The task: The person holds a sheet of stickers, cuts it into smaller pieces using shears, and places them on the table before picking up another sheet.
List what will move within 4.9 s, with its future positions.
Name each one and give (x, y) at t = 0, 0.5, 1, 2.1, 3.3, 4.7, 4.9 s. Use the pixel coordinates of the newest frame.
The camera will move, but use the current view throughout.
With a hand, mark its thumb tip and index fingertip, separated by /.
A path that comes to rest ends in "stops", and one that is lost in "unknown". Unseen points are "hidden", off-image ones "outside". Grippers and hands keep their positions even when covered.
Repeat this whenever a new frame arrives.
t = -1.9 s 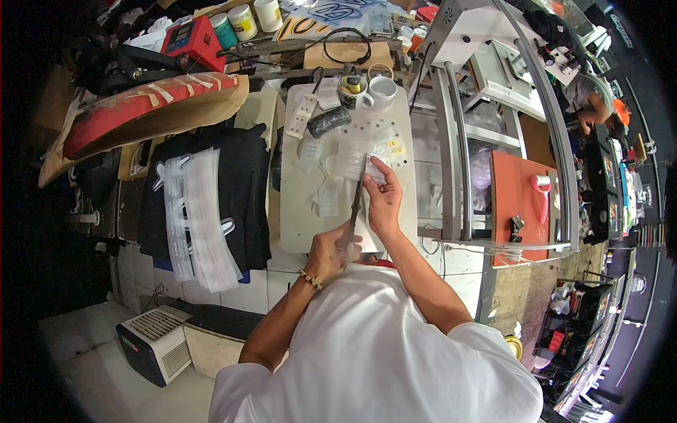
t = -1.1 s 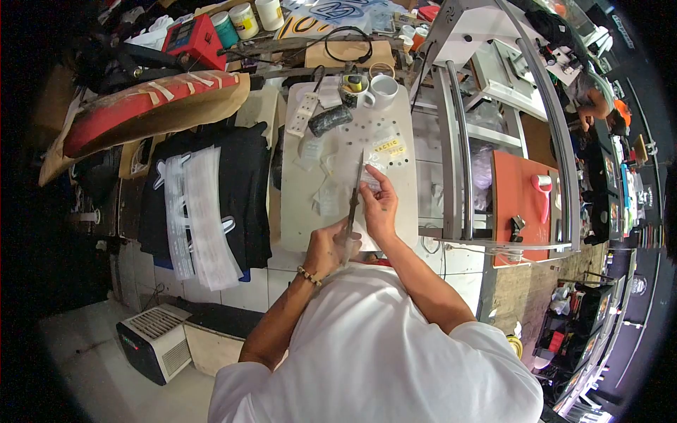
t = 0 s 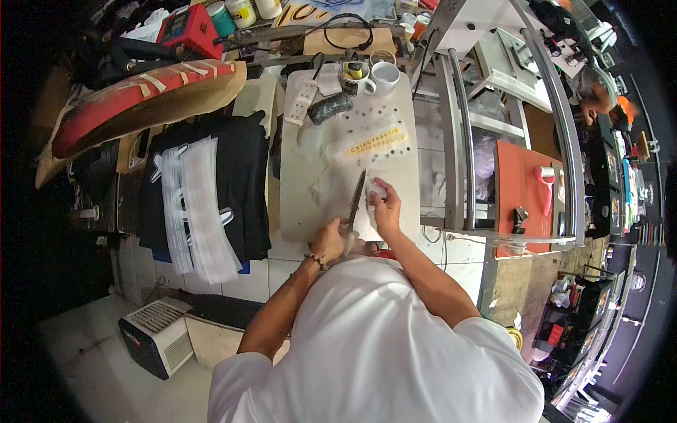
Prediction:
large metal shears: (354, 207) (362, 193) (347, 185) (375, 122) (368, 125) stops
short translucent sticker sheet: (376, 190) (399, 192) (404, 198) (399, 204) (371, 201) (357, 193) (358, 193)
left hand: (358, 238)/(342, 223) (369, 221)/(353, 212) (341, 213)/(332, 191) (360, 136)/(354, 124) (330, 200)/(318, 186) (355, 199)/(347, 191) (340, 190)/(331, 180)
right hand: (372, 193)/(374, 178) (399, 196)/(400, 187) (402, 206)/(411, 192) (403, 207)/(401, 209) (370, 206)/(370, 187) (352, 195)/(353, 185) (353, 195)/(353, 186)

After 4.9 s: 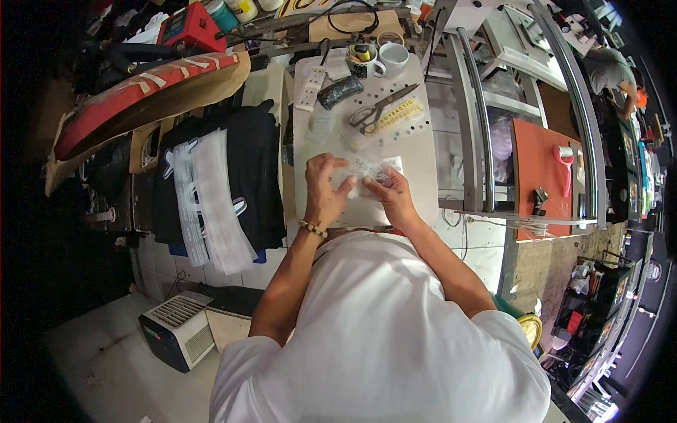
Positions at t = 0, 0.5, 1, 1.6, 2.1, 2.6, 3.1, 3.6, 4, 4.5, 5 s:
short translucent sticker sheet: (372, 176) (376, 177) (376, 177) (377, 174) (374, 173) (379, 171) (363, 176) (383, 192) (384, 172) (422, 189) hidden
small translucent sticker piece: (346, 176) (341, 174) (339, 174) (330, 178) (356, 183) (346, 181) (357, 177) hidden hidden hidden hidden
left hand: (353, 173)/(343, 164) (342, 164)/(340, 160) (337, 164)/(332, 157) (318, 169)/(322, 167) (351, 174)/(350, 167) (339, 175)/(336, 165) (360, 174)/(354, 171) (375, 193)/(375, 188) (374, 170)/(369, 155) (383, 176)/(371, 163) (389, 182)/(379, 170)
right hand: (366, 178)/(367, 168) (366, 178)/(366, 168) (366, 179)/(367, 166) (375, 176)/(372, 160) (367, 182)/(366, 159) (377, 171)/(377, 165) (376, 175)/(377, 168) (396, 190)/(396, 185) (403, 184)/(401, 176) (412, 192)/(418, 180) (402, 200)/(406, 180)

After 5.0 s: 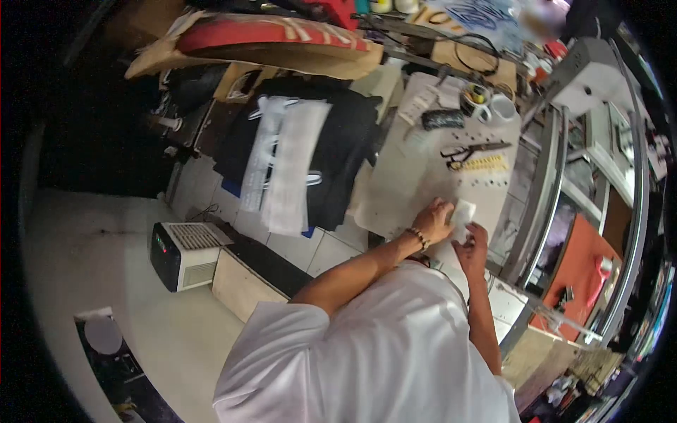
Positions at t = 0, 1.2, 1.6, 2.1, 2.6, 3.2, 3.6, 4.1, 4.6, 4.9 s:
long translucent sticker sheet: (294, 167) (288, 168) (343, 178) (395, 194) (425, 202) (433, 194) (439, 190) (445, 178) (439, 178) (446, 177)
left hand: (452, 221)/(449, 207) (277, 170)/(272, 167) (328, 179)/(325, 177) (344, 162)/(343, 156) (369, 167)/(366, 161) (384, 137)/(377, 124) (437, 139)/(435, 129) (449, 155)/(427, 155) (451, 160)/(426, 157) (452, 170)/(433, 159)
right hand: (455, 242)/(467, 226) (336, 199)/(341, 195) (352, 192)/(353, 182) (417, 217)/(423, 214) (451, 223)/(457, 221) (469, 253)/(468, 237) (444, 234)/(441, 215) (492, 164)/(501, 151) (493, 171)/(504, 165) (503, 170)/(506, 163)

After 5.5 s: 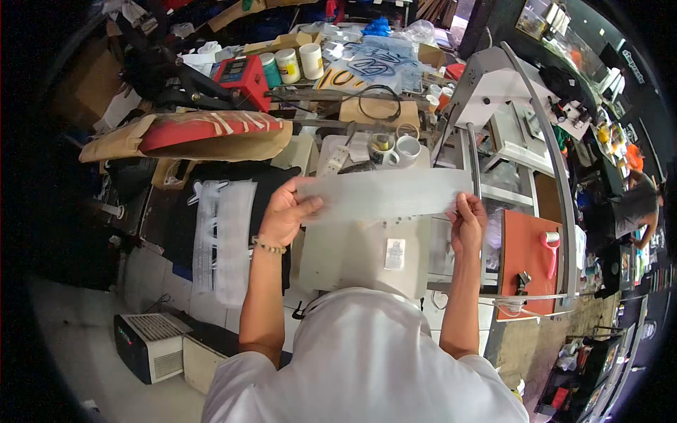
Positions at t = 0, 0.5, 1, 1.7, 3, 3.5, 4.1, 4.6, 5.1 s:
large metal shears: hidden hidden hidden hidden (393, 191) (371, 203) (323, 198) (321, 195) (309, 196)
long translucent sticker sheet: (383, 195) (388, 192) (386, 189) (376, 204) (437, 239) (424, 239) (371, 226) (359, 211) (352, 208)
left hand: (321, 197)/(319, 185) (325, 201)/(317, 191) (316, 197)/(306, 190) (309, 204)/(303, 203) (380, 203)/(381, 197) (370, 215)/(371, 207) (343, 225)/(329, 201) (341, 212)/(330, 197) (332, 214)/(314, 196)
right hand: (461, 193)/(461, 192) (463, 195)/(466, 195) (462, 200)/(466, 196) (445, 215)/(448, 207) (448, 243)/(452, 232) (430, 241)/(429, 225) (394, 213)/(398, 202) (384, 239)/(381, 209) (361, 222)/(363, 200)

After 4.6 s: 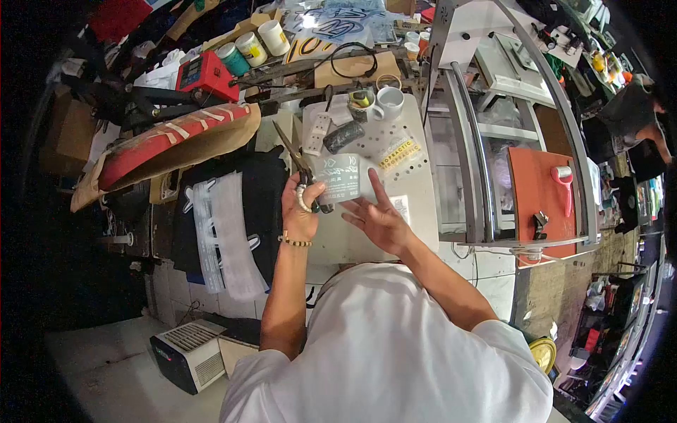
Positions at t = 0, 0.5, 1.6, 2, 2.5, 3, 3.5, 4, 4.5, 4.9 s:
large metal shears: (301, 169) (287, 174) (347, 208) (348, 207) (348, 207) (345, 205) (345, 209) (353, 234) (357, 230) (352, 233)
long translucent sticker sheet: (343, 178) (334, 176) (352, 158) (351, 158) (352, 157) (353, 164) (367, 185) (393, 207) (397, 207) (390, 179)
left hand: (323, 183)/(311, 169) (313, 187)/(293, 172) (357, 254)/(345, 219) (356, 251)/(346, 218) (356, 250)/(348, 220) (354, 249)/(346, 217) (355, 252)/(348, 223) (360, 253)/(361, 248) (364, 250)/(364, 245) (362, 270)/(360, 246)
right hand: (374, 202)/(367, 170) (345, 189)/(344, 165) (353, 174)/(367, 151) (352, 174)/(366, 150) (352, 173)/(366, 149) (349, 181)/(361, 157) (351, 197)/(359, 175) (360, 217)/(361, 199) (364, 216)/(371, 197) (393, 192)/(402, 171)

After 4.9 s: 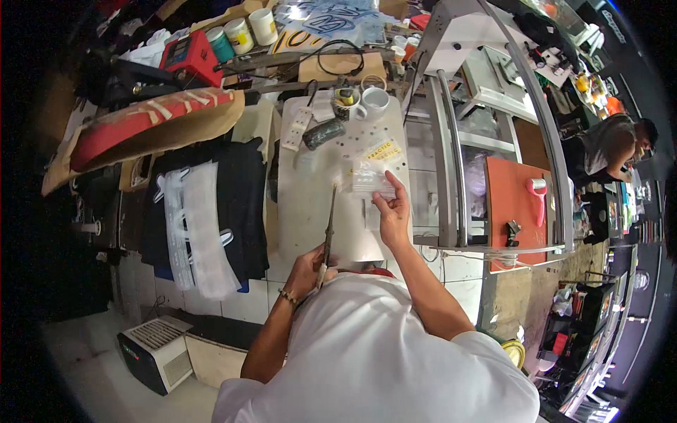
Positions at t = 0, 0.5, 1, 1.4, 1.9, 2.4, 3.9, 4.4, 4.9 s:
large metal shears: (329, 233) (357, 221) (358, 211) (357, 210) (353, 207) (350, 211) (405, 234) (424, 237) (413, 222)
long translucent sticker sheet: (372, 180) (375, 158) (375, 162) (374, 162) (379, 172) (374, 188) (409, 206) (427, 209) (420, 189)
left hand: (339, 270)/(336, 246) (358, 265)/(350, 225) (357, 252)/(354, 222) (358, 253)/(355, 226) (358, 251)/(350, 220) (353, 251)/(349, 226) (323, 215)/(319, 193) (312, 190)/(307, 173) (348, 206)/(347, 205)
right hand: (375, 193)/(384, 173) (380, 175)/(391, 153) (374, 178)/(385, 158) (371, 178)/(383, 158) (364, 186)/(374, 165) (357, 199)/(365, 179) (404, 219)/(405, 202) (422, 223)/(426, 206) (413, 206)/(419, 188)

